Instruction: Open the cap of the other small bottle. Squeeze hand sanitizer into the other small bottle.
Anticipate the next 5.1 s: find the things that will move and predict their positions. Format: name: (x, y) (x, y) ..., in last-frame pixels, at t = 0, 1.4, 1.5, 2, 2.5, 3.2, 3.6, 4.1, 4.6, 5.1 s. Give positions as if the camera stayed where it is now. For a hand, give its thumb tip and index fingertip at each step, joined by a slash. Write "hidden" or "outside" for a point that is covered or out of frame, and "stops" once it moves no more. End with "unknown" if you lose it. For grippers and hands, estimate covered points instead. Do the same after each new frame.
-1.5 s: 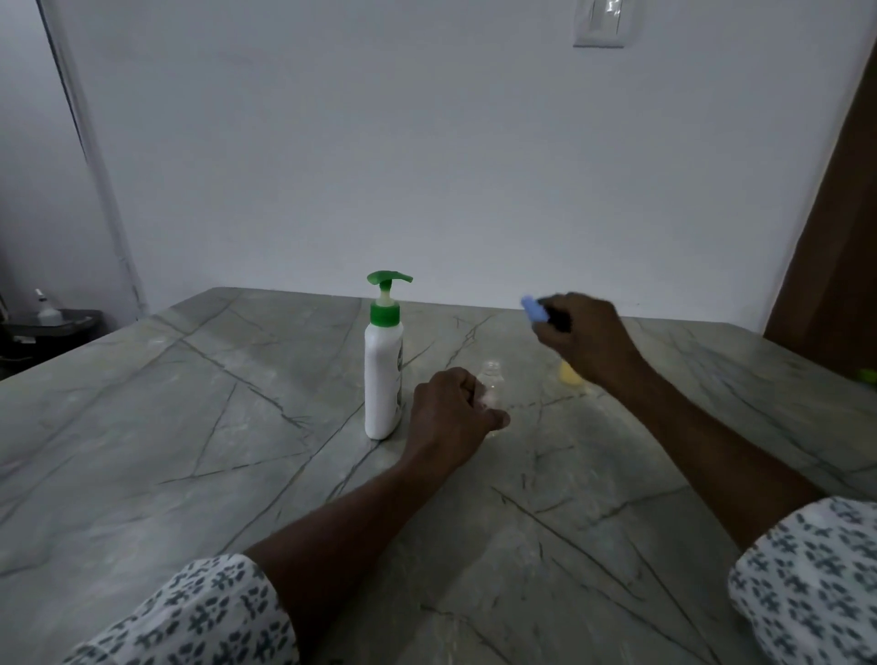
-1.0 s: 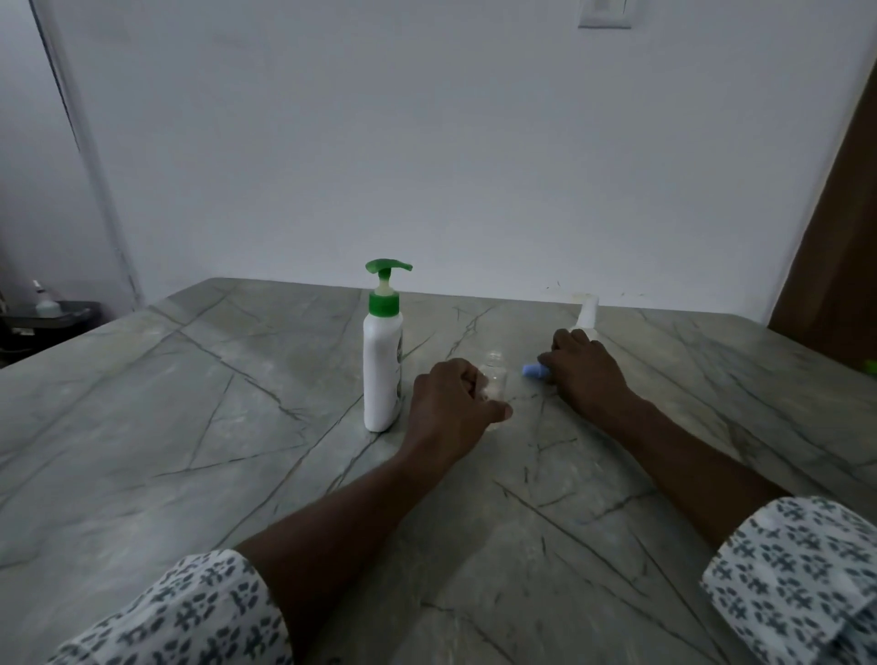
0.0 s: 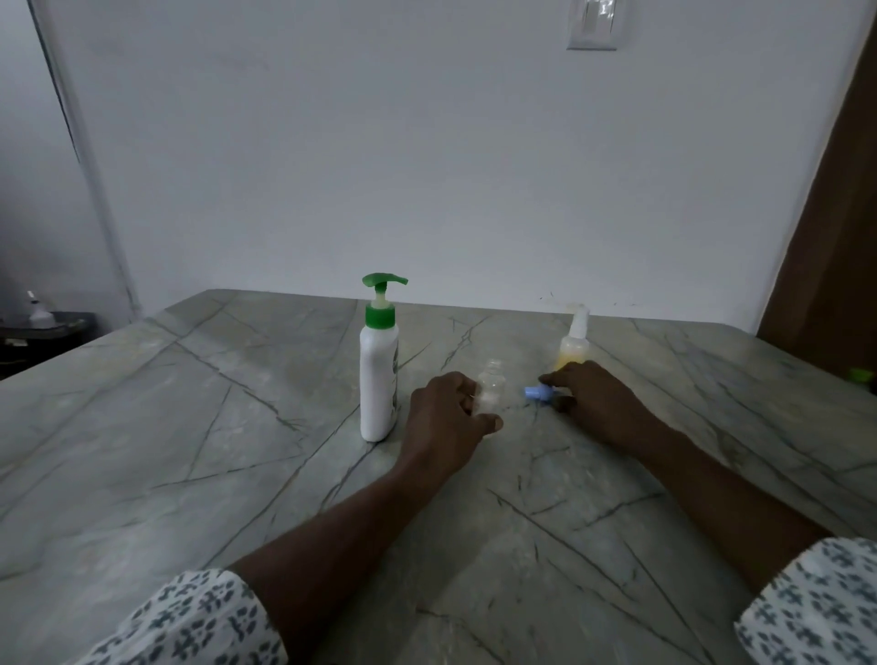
white sanitizer bottle with green pump: (378, 369) (378, 369) (378, 369) (378, 369) (388, 359) (387, 348) (394, 353) (416, 359) (399, 378) (393, 378)
small clear plastic bottle: (491, 395) (487, 393) (487, 396) (486, 400) (489, 398) (427, 269) (481, 308) (491, 333) (486, 328) (466, 323)
blue pump cap with dip tube: (543, 394) (553, 376) (553, 376) (553, 376) (553, 376) hidden hidden hidden hidden hidden
left hand: (504, 418)/(479, 389) (487, 419)/(460, 366) (470, 410)/(456, 352) (340, 243)/(370, 261) (411, 339)/(394, 257) (410, 346)/(383, 253) (414, 350)/(404, 254) (444, 361)/(439, 279) (444, 335)/(453, 291) (412, 270)/(430, 321)
right hand: (557, 403)/(544, 381) (475, 408)/(479, 397) (474, 410)/(483, 405) (474, 406)/(492, 412) (476, 403)/(497, 408) (418, 270)/(420, 273) (474, 321)/(476, 302) (477, 347)/(481, 327) (471, 335)/(474, 313) (453, 334)/(455, 312)

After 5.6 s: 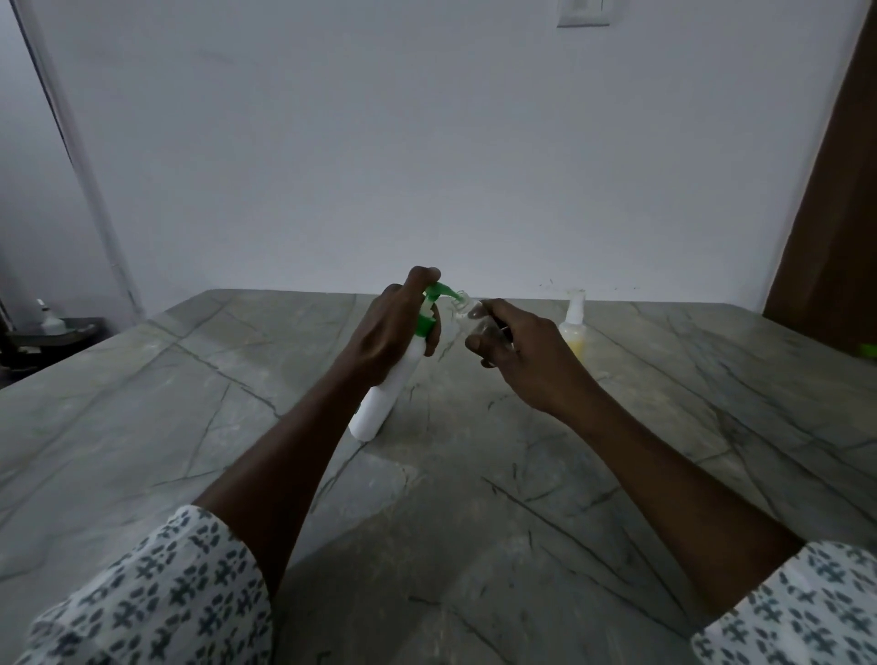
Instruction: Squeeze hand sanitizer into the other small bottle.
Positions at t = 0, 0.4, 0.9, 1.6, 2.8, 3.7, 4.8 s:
small clear plastic bottle: (481, 322) (473, 329) (484, 342) (488, 336) (474, 329) (489, 336) (484, 344)
right hand: (467, 333)/(469, 314) (459, 341)/(463, 316) (467, 352)/(472, 337) (489, 360)/(483, 349) (475, 353)/(469, 351) (490, 353)/(484, 351) (484, 365)/(476, 354)

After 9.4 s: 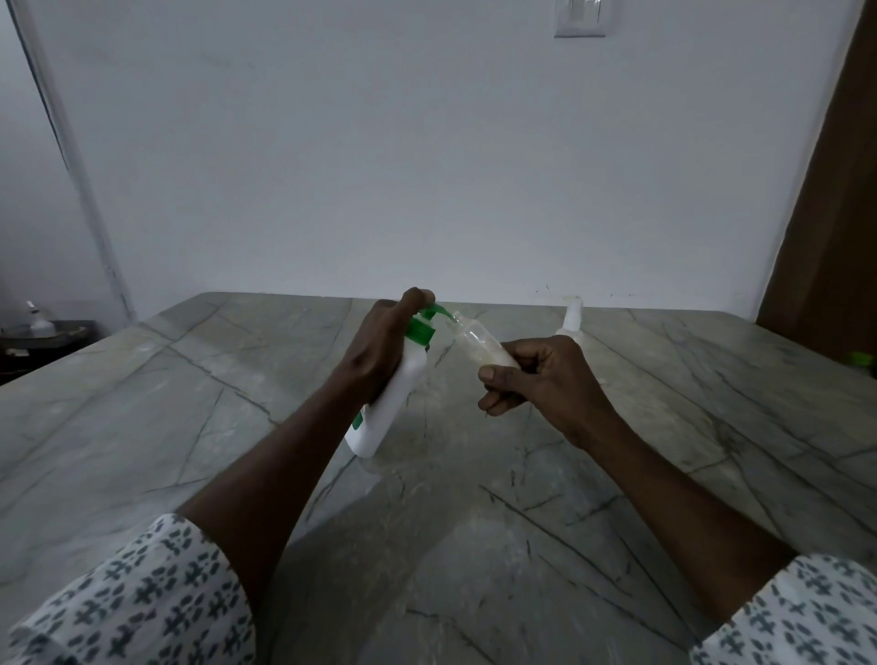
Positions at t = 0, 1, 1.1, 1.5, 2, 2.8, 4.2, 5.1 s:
left hand: (429, 291)/(442, 331) (436, 284)/(446, 333) (431, 290)/(443, 332) (421, 267)/(438, 335) (430, 292)/(438, 331) (437, 285)/(441, 333) stops

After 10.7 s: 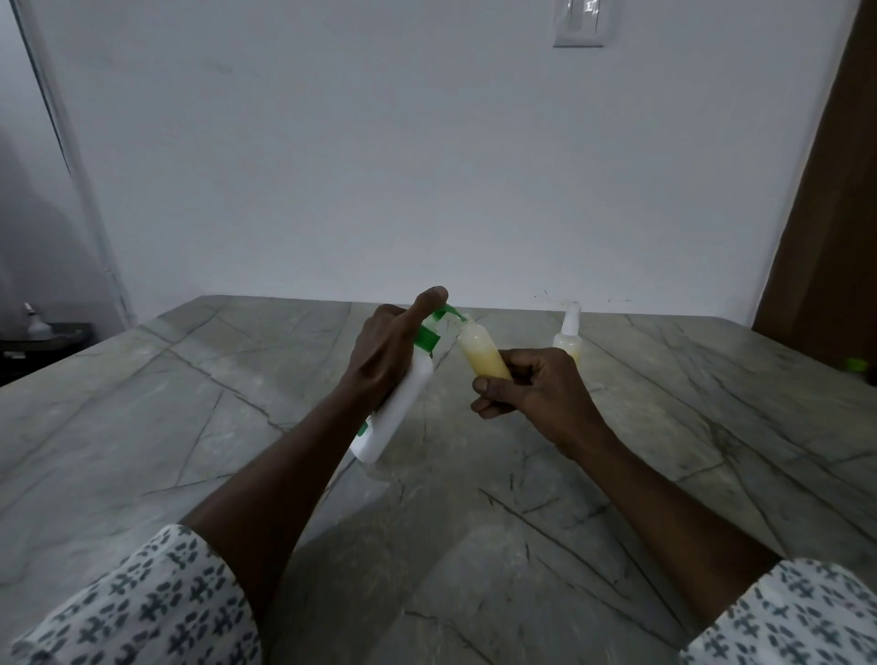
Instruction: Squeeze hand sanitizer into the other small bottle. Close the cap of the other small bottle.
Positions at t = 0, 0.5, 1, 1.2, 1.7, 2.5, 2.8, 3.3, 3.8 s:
white sanitizer bottle with green pump: (399, 392) (401, 392) (401, 394) (401, 394) (398, 392) (384, 380) (382, 380) (371, 372) (373, 374)
small clear plastic bottle: (484, 355) (482, 362) (475, 362) (479, 362) (475, 363) (447, 366) (452, 362) (484, 381) (479, 395)
left hand: (439, 290)/(445, 331) (435, 299)/(441, 335) (444, 293)/(446, 332) (445, 294)/(446, 332) (433, 288)/(447, 327) (374, 276)/(410, 330) (398, 374)/(405, 313) (390, 396)/(397, 346) (377, 390)/(376, 313)
right hand: (479, 383)/(478, 359) (476, 389)/(477, 360) (468, 388)/(461, 380) (472, 388)/(466, 376) (470, 388)/(468, 373) (438, 391)/(428, 374) (441, 388)/(434, 366) (464, 410)/(471, 393) (462, 425)/(470, 411)

